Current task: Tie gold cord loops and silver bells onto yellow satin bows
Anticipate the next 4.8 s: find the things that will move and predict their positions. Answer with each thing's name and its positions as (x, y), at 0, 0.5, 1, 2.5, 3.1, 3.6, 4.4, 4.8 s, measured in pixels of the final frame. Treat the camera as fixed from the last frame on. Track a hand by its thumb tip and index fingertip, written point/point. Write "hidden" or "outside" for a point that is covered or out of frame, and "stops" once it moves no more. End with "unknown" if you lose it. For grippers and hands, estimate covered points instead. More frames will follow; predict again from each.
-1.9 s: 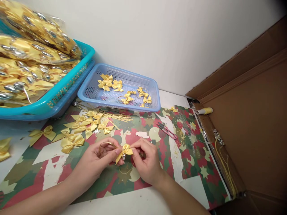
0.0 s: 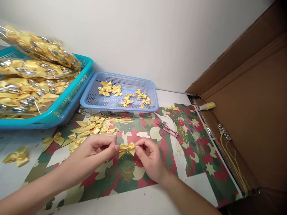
left hand: (119, 144)/(106, 163) (128, 144)/(113, 157) (129, 138)/(115, 148) (128, 147)/(125, 144) (127, 148)/(130, 145) (130, 149)/(132, 144) (132, 149)/(135, 147) (130, 147)/(129, 140)

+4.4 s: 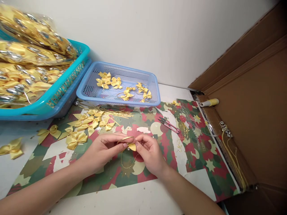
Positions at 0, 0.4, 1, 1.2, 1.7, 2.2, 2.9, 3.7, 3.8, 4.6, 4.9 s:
left hand: (132, 145)/(135, 142) (130, 142)/(129, 135) (131, 144)/(128, 141) (131, 143)/(129, 145) (131, 142)/(127, 146) (132, 147)/(124, 148) (129, 143)/(125, 149) (130, 144)/(122, 149) (130, 144)/(122, 149) (127, 143)/(126, 143) (132, 144)/(130, 147)
right hand: (132, 141)/(133, 146) (132, 142)/(134, 146) (135, 140)/(134, 146) (134, 142)/(133, 147) (135, 142)/(133, 147) (133, 143)/(132, 148) (133, 141)/(128, 143) (132, 142)/(127, 146) stops

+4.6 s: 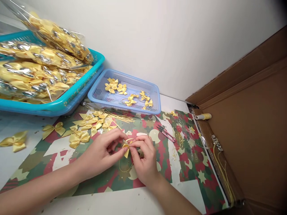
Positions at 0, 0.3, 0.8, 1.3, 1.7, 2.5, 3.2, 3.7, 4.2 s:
yellow satin bow with silver bell: (126, 148) (127, 150) (126, 147) (127, 151) (128, 151) (125, 148) (124, 148) (121, 154) (120, 157)
thin gold cord: (125, 168) (125, 168) (126, 168) (127, 166) (128, 162) (124, 162) (117, 161) (129, 146) (130, 152)
left hand: (128, 146)/(127, 146) (132, 148)/(129, 151) (130, 148)/(125, 150) (129, 151)/(131, 149) (131, 149)/(132, 149) (123, 134)/(122, 147) (118, 125)/(112, 137) (123, 130)/(119, 141) (130, 140)/(121, 149)
right hand: (133, 145)/(128, 148) (133, 146)/(128, 149) (138, 148)/(133, 152) (158, 135)/(155, 139) (156, 139)/(153, 139) (129, 150)/(129, 149) (130, 150)/(131, 157) (135, 155)/(137, 159) (137, 154)/(137, 157)

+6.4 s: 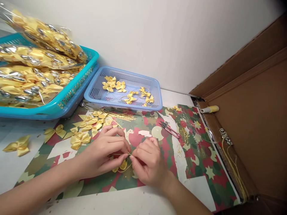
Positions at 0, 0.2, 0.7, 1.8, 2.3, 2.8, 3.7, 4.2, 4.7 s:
yellow satin bow with silver bell: (121, 165) (120, 165) (128, 155) (128, 137) (128, 136) (129, 134) (123, 121) (124, 125) (127, 126)
thin gold cord: (129, 161) (130, 156) (135, 149) (135, 150) (135, 149) (134, 148) (132, 134) (134, 131) (134, 135)
left hand: (124, 151)/(125, 158) (122, 148)/(122, 155) (120, 134)/(121, 140) (119, 121)/(128, 133) (125, 140)/(122, 137) (127, 134)/(127, 138) (124, 121)/(118, 117) (119, 122)/(119, 124) (121, 125)/(121, 128)
right hand: (134, 154)/(136, 164) (136, 156)/(139, 166) (153, 138)/(152, 146) (150, 134)/(149, 130) (129, 136)/(129, 139) (132, 135)/(133, 138) (134, 144)/(140, 153) (140, 139)/(149, 144) (146, 135)/(139, 134)

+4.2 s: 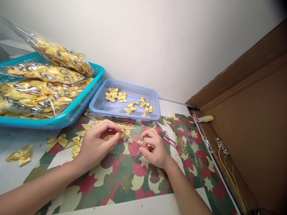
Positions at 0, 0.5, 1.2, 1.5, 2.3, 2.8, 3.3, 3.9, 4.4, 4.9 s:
yellow satin bow with silver bell: (125, 134) (128, 135) (131, 139) (130, 141) (130, 144) (132, 148) (117, 142) (117, 156) (109, 155) hidden
thin gold cord: (134, 140) (135, 144) (119, 155) (119, 158) (128, 158) (131, 159) (133, 140) (122, 154) (126, 156) (127, 162)
left hand: (121, 131)/(120, 133) (123, 135)/(122, 137) (128, 137)/(127, 137) (129, 139)/(131, 138) (128, 142)/(130, 146) (133, 147)/(134, 152) (124, 137)/(116, 148) (128, 142)/(122, 152) (118, 144)/(111, 148) unknown
right hand: (140, 148)/(149, 153) (145, 144)/(139, 144) (132, 144)/(133, 141) (135, 142)/(132, 144) (143, 137)/(140, 142) (138, 140)/(135, 145) (142, 138)/(141, 141) (126, 150)/(128, 153) (135, 152)/(137, 156) (135, 157)/(137, 160)

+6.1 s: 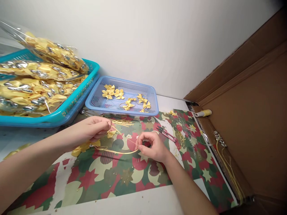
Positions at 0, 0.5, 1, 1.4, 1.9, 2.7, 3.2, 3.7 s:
thin gold cord: (128, 152) (127, 150) (129, 149) (128, 148) (128, 144) (130, 139) (128, 142) (127, 143)
left hand: (115, 129)/(98, 133) (127, 151)/(132, 139) (130, 141)/(115, 152) (132, 142)/(116, 150) (129, 141)/(112, 146) (128, 139)/(108, 145) (128, 142)/(106, 145) (129, 143)/(109, 145)
right hand: (138, 149)/(140, 150) (132, 154)/(135, 154) (134, 155)/(135, 154) (130, 154)/(131, 148) (132, 145)/(135, 143) (135, 141)/(137, 142) (130, 141)/(132, 143) (131, 143)/(130, 147)

